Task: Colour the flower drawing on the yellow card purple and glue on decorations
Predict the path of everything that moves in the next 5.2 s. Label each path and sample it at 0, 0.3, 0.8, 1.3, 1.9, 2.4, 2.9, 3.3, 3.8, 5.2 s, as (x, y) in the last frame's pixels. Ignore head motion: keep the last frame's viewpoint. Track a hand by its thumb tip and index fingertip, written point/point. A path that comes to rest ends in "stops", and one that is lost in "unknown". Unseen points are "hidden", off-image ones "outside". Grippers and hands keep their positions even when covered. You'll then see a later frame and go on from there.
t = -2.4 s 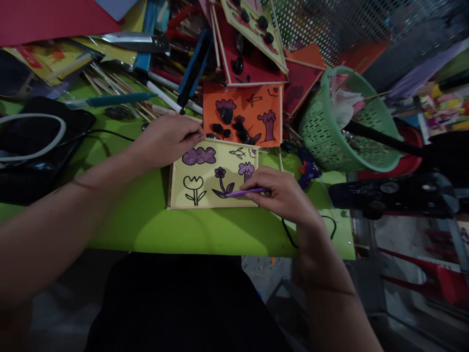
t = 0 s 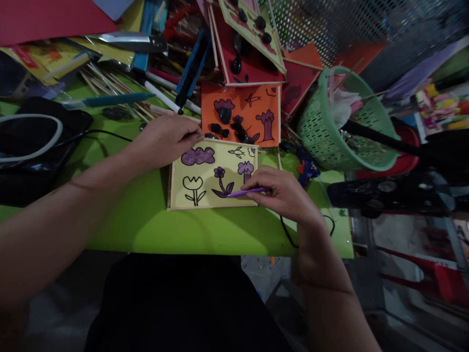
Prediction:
purple marker: (248, 192) (248, 191) (249, 191) (250, 191) (249, 192) (247, 192) (242, 191) (240, 190) (254, 189) (274, 167)
right hand: (246, 192)/(241, 193) (246, 192)/(242, 192) (245, 191)/(241, 191) (247, 192)/(243, 191) (247, 193)/(242, 193) (244, 193)/(239, 192) (240, 192)/(236, 191) (238, 191)/(234, 190) (250, 190)/(248, 189) (270, 168)/(266, 163)

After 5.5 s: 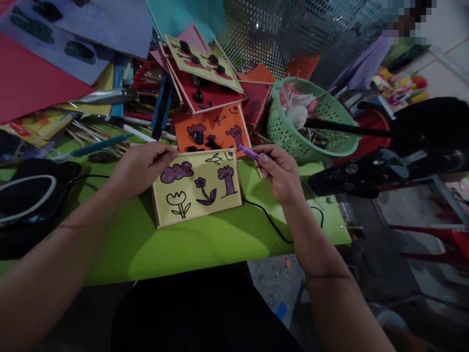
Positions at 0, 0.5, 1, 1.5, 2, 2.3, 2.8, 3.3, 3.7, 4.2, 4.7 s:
purple marker: (254, 155) (235, 176) (222, 189) stops
yellow card with flower drawings: (197, 185) (208, 176) stops
left hand: (174, 155)/(176, 158) (186, 148)/(184, 155) (188, 149)/(189, 156) stops
right hand: (258, 155)/(250, 152) (231, 179)/(228, 172) (219, 190)/(213, 185) (220, 190)/(213, 186) (218, 190)/(211, 188) stops

